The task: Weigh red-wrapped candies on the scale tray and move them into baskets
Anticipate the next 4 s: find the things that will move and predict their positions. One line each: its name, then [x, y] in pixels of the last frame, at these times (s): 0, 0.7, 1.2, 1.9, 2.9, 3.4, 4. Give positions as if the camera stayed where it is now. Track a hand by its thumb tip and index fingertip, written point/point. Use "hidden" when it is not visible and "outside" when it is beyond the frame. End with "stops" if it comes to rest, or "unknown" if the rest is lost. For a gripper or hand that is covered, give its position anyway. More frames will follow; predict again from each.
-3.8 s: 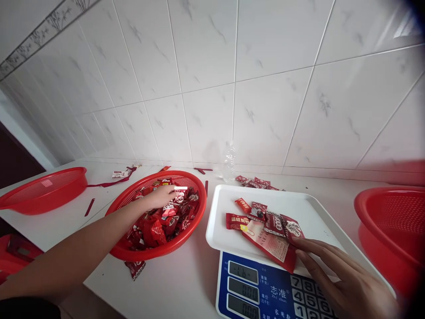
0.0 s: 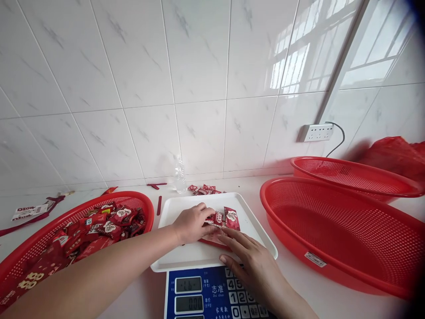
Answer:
large red and pink packet: [212, 238] [212, 238] [212, 238] [212, 238] [212, 238] [216, 241] [246, 222]
red candy bar with yellow lettering: [184, 233] [184, 233] hidden hidden [199, 212] [210, 229] hidden
small orange candy: hidden [214, 189] [300, 211] hidden hidden hidden hidden
red Oreo packet: [216, 219] [225, 194] [310, 205] [365, 269] stops
left hand: [219, 228]/[217, 215] [226, 193]/[219, 200] [318, 181]/[306, 188] [292, 168]/[282, 172] [199, 223]/[207, 207] [222, 249]/[217, 222] [251, 227]/[245, 210]
right hand: [225, 253]/[215, 237] [224, 256]/[216, 238] [225, 255]/[220, 251] [224, 254]/[215, 239] [225, 255]/[216, 240] [225, 252]/[217, 240] [234, 254]/[225, 254]

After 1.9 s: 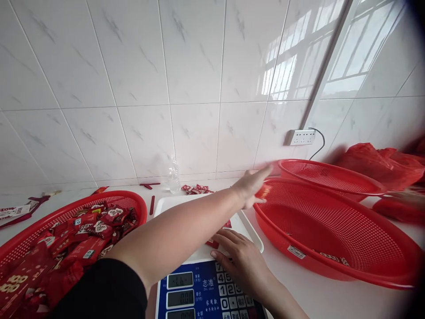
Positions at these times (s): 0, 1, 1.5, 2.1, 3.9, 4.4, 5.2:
large red and pink packet: [214, 241] [214, 241] [208, 238] [237, 220] hidden hidden hidden
red candy bar with yellow lettering: hidden [192, 211] [202, 227] hidden hidden hidden hidden
left hand: [276, 169]/[268, 173] [192, 221]/[199, 206] [213, 245]/[209, 221] [239, 224]/[234, 208] [89, 292]/[128, 249] [100, 283]/[127, 255] [109, 233]/[109, 232]
right hand: [214, 250]/[206, 236] [215, 251]/[207, 237] [215, 248]/[208, 237] [223, 248]/[215, 248] unknown

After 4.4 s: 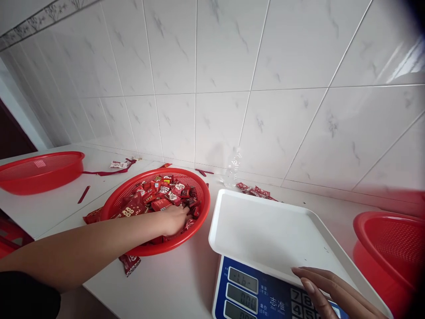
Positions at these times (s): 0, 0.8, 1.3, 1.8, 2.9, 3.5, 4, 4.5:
red square packet with white label: hidden hidden [230, 196] [279, 252] [267, 260] [278, 261] [270, 258] [270, 258]
left hand: [173, 237]/[190, 225] [184, 202]/[182, 201] [232, 206]/[225, 202] [279, 240]/[262, 209] [270, 261]/[265, 230] [252, 243]/[260, 229] [191, 200]/[194, 195] [185, 212]/[190, 201]

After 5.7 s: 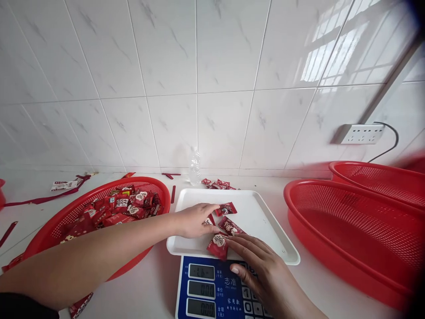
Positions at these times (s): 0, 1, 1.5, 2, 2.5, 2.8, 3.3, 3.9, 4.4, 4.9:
orange-red square packet: [117, 221] [117, 221] [120, 219] [124, 218] [181, 207] [206, 215] [208, 218] stops
red KitKat packet: hidden hidden hidden hidden hidden hidden hidden [134, 209] [138, 193] [152, 201]
left hand: [221, 231]/[221, 209] [140, 214]/[147, 203] [134, 222]/[146, 214] [137, 203]/[147, 199] [180, 197]/[184, 185] [199, 238]/[210, 221] unknown

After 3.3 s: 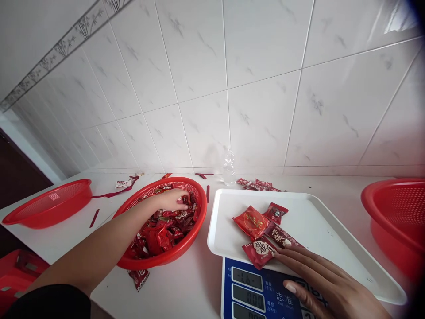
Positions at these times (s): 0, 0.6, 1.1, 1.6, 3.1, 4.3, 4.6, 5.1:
red square packet with white label: [260, 252] [260, 252] [260, 252] [260, 252] [260, 252] [260, 247] [255, 248] [251, 242]
long dark red packet: [280, 238] [280, 238] [280, 238] [280, 238] [280, 238] [280, 238] [292, 235] [288, 239]
small dark red and black candy: [276, 213] [276, 213] [276, 213] [276, 213] [276, 213] [292, 210] [294, 225] [272, 223]
small orange candy: hidden hidden hidden hidden [177, 201] hidden hidden [223, 225]
red KitKat packet: hidden [175, 206] [178, 192] [188, 200] stops
right hand: [286, 284]/[272, 253] [287, 284]/[272, 254] [286, 285]/[272, 253] [284, 282]/[271, 253] [285, 277]/[272, 254] [298, 268]/[283, 252] [314, 258]/[296, 247] [299, 261]/[288, 238]

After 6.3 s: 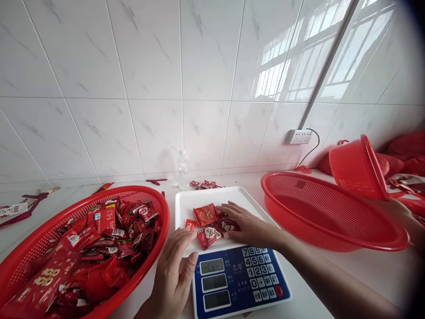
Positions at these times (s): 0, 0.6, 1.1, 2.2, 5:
long dark red packet: [228, 225] [267, 188] hidden hidden hidden
left hand: [193, 252]/[197, 234] [189, 249]/[194, 234] [190, 250]/[194, 234] [188, 249]/[195, 235] [203, 258]/[207, 243]
right hand: [224, 234]/[217, 208] [267, 193]/[265, 190] [261, 211]/[253, 197] [200, 220]/[197, 209] [227, 246]/[222, 226]

